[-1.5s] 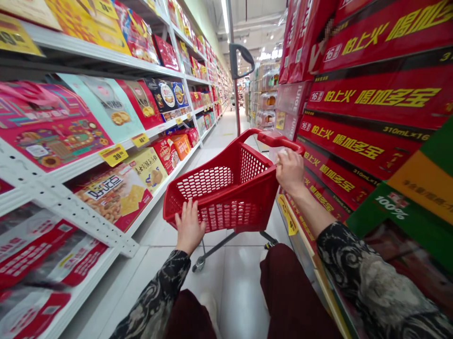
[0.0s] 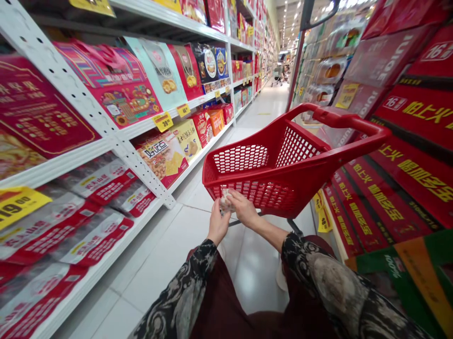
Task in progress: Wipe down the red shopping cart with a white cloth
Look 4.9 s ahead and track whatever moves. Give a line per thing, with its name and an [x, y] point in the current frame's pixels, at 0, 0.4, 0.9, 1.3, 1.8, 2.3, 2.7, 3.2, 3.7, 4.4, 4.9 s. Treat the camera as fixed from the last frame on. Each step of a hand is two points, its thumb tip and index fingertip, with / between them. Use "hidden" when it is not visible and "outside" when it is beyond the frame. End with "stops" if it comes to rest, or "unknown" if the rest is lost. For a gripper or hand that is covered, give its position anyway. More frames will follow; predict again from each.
white cloth: [226, 202] [234, 209] [233, 186] [249, 177] [258, 181] [266, 194] [271, 185] [289, 176] [332, 156] [293, 194] [273, 192]
left hand: [230, 210]/[224, 196] [234, 203]/[242, 201] [232, 213]/[229, 195] [237, 213]/[234, 193] [245, 215]/[243, 194] [253, 216]/[254, 195] [264, 212]/[268, 190] [277, 205]/[282, 184] [280, 202]/[285, 181] [294, 197]/[296, 191] [257, 211]/[258, 191]
right hand: [231, 203]/[224, 196] [231, 224]/[229, 202] [239, 199]/[230, 194] [253, 192]/[243, 185] [260, 197]/[253, 189] [268, 205]/[261, 196] [274, 199]/[266, 189] [292, 189]/[284, 179] [334, 172]/[330, 154] [294, 203]/[290, 187] [275, 201]/[267, 195]

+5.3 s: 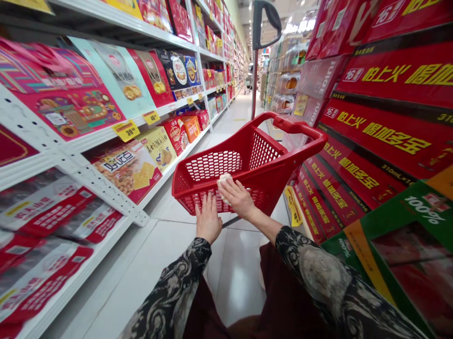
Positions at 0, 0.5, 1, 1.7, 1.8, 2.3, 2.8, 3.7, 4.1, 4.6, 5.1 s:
red shopping cart: [239, 171] [239, 171] [239, 171] [239, 171] [239, 171] [239, 171] [239, 171] [229, 170] [223, 165] [221, 162] [231, 158]
white cloth: [225, 184] [204, 189] [193, 201] [199, 190] [206, 189] [224, 186] [244, 186] [258, 167] [259, 157] [243, 163] [242, 174]
left hand: [217, 217]/[215, 196] [200, 218]/[195, 198] [188, 223]/[183, 203] [192, 218]/[185, 199] [197, 217]/[191, 196] [213, 216]/[210, 195] [234, 211]/[235, 190] [203, 202]/[204, 184] [207, 205]/[207, 185] [195, 213]/[196, 192] [218, 215]/[217, 193]
right hand: [226, 195]/[218, 188] [210, 201]/[199, 195] [197, 214]/[188, 209] [205, 202]/[194, 196] [210, 200]/[201, 195] [229, 197]/[219, 189] [250, 196]/[241, 188] [262, 181]/[253, 165] [263, 163]/[254, 156] [247, 163]/[241, 164] [242, 176]/[237, 174]

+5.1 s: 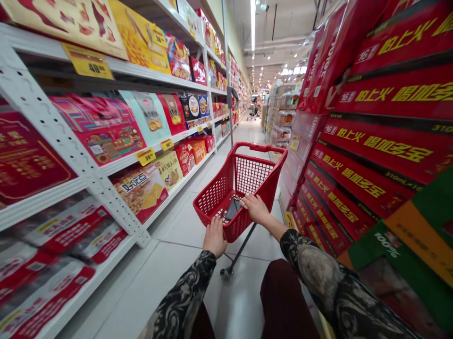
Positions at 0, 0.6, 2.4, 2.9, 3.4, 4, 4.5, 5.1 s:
red shopping cart: [237, 191] [246, 188] hidden hidden [251, 187] [240, 189] [237, 195] [237, 196]
white cloth: [245, 202] [244, 217] [239, 213] [237, 212] [238, 212] [240, 211] [221, 216] [221, 215]
right hand: [245, 204]/[241, 201] [244, 222]/[240, 214] [238, 219]/[234, 211] [235, 222]/[232, 211] [237, 221]/[233, 212] [237, 223]/[233, 215] [223, 231]/[217, 221] [223, 229]/[216, 219]

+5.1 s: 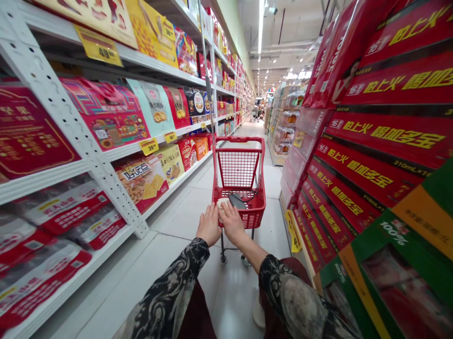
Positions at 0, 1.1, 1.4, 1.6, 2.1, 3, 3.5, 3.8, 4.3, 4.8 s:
white cloth: [222, 204] [248, 204] [245, 206] [262, 202] [224, 220] [247, 215] [246, 224] [253, 220] [249, 215] [238, 220]
left hand: [217, 228]/[218, 207] [226, 228]/[228, 208] [219, 229]/[221, 209] [220, 228]/[220, 208] [216, 244]/[217, 220] [229, 240]/[230, 216] unknown
right hand: [223, 219]/[217, 208] [250, 217]/[243, 206] [250, 218]/[242, 207] [267, 215]/[260, 203] [228, 235]/[220, 227] [250, 231]/[242, 221] [252, 239]/[244, 229] [257, 233]/[250, 222] [253, 229]/[246, 218] [241, 232]/[233, 223]

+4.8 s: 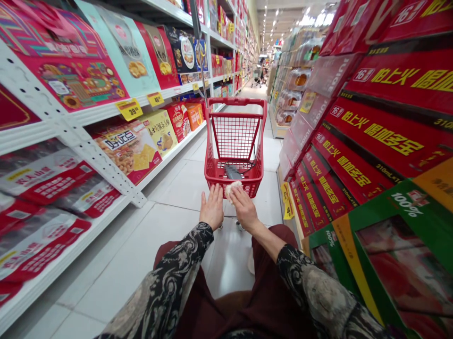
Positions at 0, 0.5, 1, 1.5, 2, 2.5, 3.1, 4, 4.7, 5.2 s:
red shopping cart: [235, 153] [235, 153] [235, 153] [234, 155] [231, 159] [225, 159] [217, 156] stops
white cloth: [233, 190] [221, 193] [221, 195] [240, 182] [253, 186] [236, 189] [233, 189] [240, 183] [238, 187] [226, 189]
left hand: [218, 208]/[221, 188] [208, 207]/[209, 188] [208, 206]/[208, 186] [212, 193]/[216, 177] [222, 200]/[223, 186] [227, 208]/[231, 188] [221, 202]/[222, 180] [228, 193]/[230, 173] [224, 210]/[226, 189] [220, 203]/[219, 183]
right hand: [235, 202]/[227, 193] [222, 204]/[214, 199] [220, 207]/[214, 202] [247, 187]/[242, 177] [262, 187]/[255, 175] [236, 195]/[234, 183] [240, 195]/[231, 186] [245, 194]/[239, 180] [242, 205]/[232, 198] [230, 201]/[221, 196]

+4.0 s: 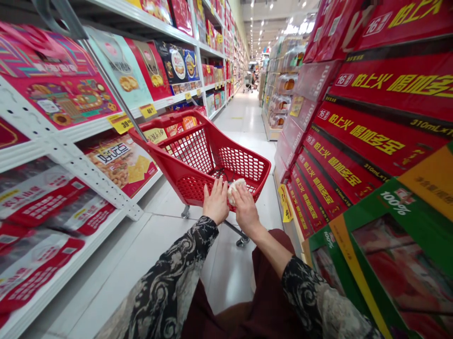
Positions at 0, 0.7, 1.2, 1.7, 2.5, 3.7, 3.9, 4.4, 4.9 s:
red shopping cart: [209, 165] [208, 166] [208, 166] [208, 166] [208, 166] [209, 167] [208, 166] [221, 171] [232, 172]
white cloth: [236, 190] [233, 194] [222, 197] [223, 191] [222, 201] [223, 183] [229, 185] [267, 180] [257, 173]
left hand: [225, 202]/[226, 181] [222, 219]/[223, 198] [216, 212]/[215, 192] [224, 219]/[231, 211] [209, 217]/[209, 198] [203, 193]/[205, 174] [209, 188]/[212, 173] [219, 187]/[223, 169] [214, 187]/[216, 167]
right hand: [241, 201]/[234, 188] [239, 212]/[229, 207] [227, 209]/[217, 205] [228, 206]/[219, 201] [225, 216]/[220, 212] [225, 200]/[216, 195] [234, 196]/[228, 192] [271, 188]/[264, 176] [261, 178]/[254, 166]

